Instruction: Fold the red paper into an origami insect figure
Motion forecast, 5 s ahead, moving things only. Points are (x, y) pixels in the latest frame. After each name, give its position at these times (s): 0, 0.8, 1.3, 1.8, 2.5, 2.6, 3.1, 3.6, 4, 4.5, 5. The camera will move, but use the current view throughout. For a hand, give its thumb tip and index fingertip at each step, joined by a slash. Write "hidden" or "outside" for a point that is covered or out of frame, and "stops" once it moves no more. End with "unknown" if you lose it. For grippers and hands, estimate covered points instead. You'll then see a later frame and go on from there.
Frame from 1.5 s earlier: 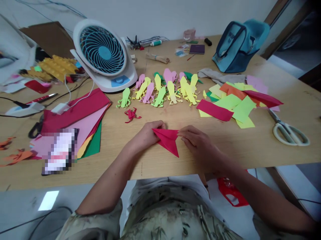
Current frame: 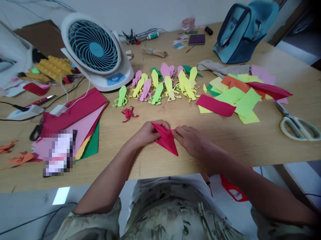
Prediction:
folded red origami paper: (167, 139) (168, 140) (168, 140) (175, 138) (176, 139) (177, 139) (172, 138) (169, 138) (172, 140) (173, 140) (174, 144)
left hand: (163, 135)/(169, 132) (164, 135)/(170, 132) (168, 133)/(170, 133) (172, 137)/(172, 136) (175, 148)/(177, 137) (177, 148)/(178, 138) (186, 160)/(181, 140) (186, 168)/(180, 143) (175, 166)/(170, 144) (173, 152)/(169, 133) (172, 141)/(169, 132)
right hand: (178, 139)/(174, 137) (183, 145)/(176, 141) (184, 148)/(175, 142) (189, 154)/(178, 148) (182, 149)/(178, 136) (183, 148)/(179, 135) (174, 147)/(170, 132) (178, 143)/(177, 128) (178, 143)/(178, 127) (177, 144)/(177, 126) (182, 140)/(181, 134)

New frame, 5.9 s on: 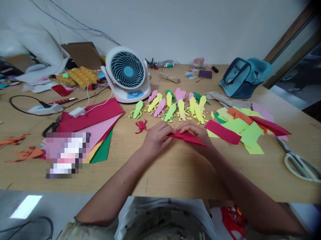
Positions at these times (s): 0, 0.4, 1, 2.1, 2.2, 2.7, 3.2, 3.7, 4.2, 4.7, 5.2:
folded red origami paper: (187, 137) (180, 136) (178, 141) (172, 149) (172, 149) (182, 157) (183, 155) (183, 158) (182, 160) (183, 159) (185, 158)
left hand: (174, 134)/(175, 135) (178, 135)/(176, 136) (177, 135)/(172, 141) (165, 140)/(171, 140) (164, 140)/(171, 140) (176, 149)/(179, 150) (182, 165)/(181, 155) (183, 174)/(182, 157) (179, 169)/(181, 161) (181, 169)/(182, 156) (182, 170)/(180, 158)
right hand: (180, 136)/(179, 134) (180, 133)/(180, 131) (178, 135)/(178, 133) (179, 137)/(180, 134) (179, 141)/(178, 137) (190, 148)/(190, 141) (187, 151)/(190, 141) (189, 152)/(189, 142) (185, 155)/(184, 142) (186, 156)/(185, 142) (188, 153)/(187, 143)

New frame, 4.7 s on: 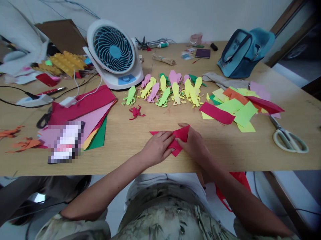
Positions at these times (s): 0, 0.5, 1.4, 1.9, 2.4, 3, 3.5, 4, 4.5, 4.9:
right hand: (179, 138)/(179, 125) (181, 135)/(180, 126) (183, 135)/(176, 133) (180, 146)/(173, 144) (182, 148)/(175, 146) (183, 150)/(175, 148) stops

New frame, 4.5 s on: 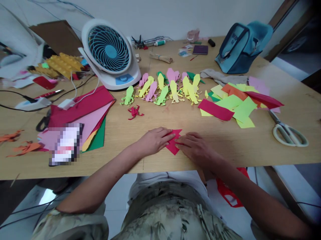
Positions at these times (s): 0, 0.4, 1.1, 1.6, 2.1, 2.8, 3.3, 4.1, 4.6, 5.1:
left hand: (171, 144)/(175, 136) (170, 144)/(174, 135) (170, 144)/(175, 134) (170, 143)/(175, 136) (169, 142)/(176, 136) (176, 147)/(178, 137) (177, 149)/(177, 135) (173, 144)/(179, 134) (178, 149)/(179, 135) (177, 151)/(177, 136)
right hand: (182, 149)/(175, 147) (182, 148)/(175, 147) (183, 148)/(176, 148) (181, 152)/(175, 149) (181, 153)/(174, 148) (184, 153)/(176, 150) (190, 153)/(183, 151) (187, 148)/(176, 143) (185, 150)/(176, 144) (189, 140)/(179, 138)

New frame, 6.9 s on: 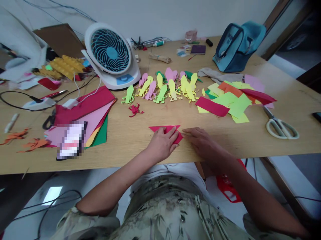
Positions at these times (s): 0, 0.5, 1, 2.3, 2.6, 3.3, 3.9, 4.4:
left hand: (179, 145)/(180, 134) (182, 147)/(180, 132) (182, 149)/(175, 129) (173, 144)/(173, 134) (163, 130)/(159, 124) (169, 132)/(158, 112) (165, 123)/(158, 109) (165, 123)/(164, 118)
right hand: (191, 141)/(180, 136) (190, 141)/(179, 135) (184, 135)/(179, 131) (178, 133)/(173, 131) (178, 135)/(172, 136) (176, 135)/(171, 135) (177, 132)/(178, 136) (176, 132)/(178, 137)

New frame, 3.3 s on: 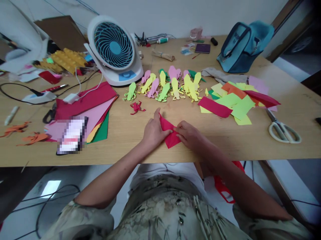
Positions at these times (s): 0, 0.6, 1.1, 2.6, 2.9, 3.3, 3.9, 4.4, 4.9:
left hand: (171, 131)/(159, 111) (166, 122)/(159, 108) (167, 122)/(166, 116) (166, 144)/(169, 144) (167, 147)/(170, 146) (168, 148)/(171, 148) (170, 150)/(172, 149) (169, 151)/(173, 150) (168, 152)/(174, 149)
right hand: (177, 134)/(172, 134) (179, 132)/(179, 135) (178, 131)/(179, 136) (180, 133)/(177, 135) (176, 138)/(176, 139) (173, 143)/(173, 139) (173, 143)/(173, 137) (178, 145)/(172, 145) (179, 151)/(172, 147)

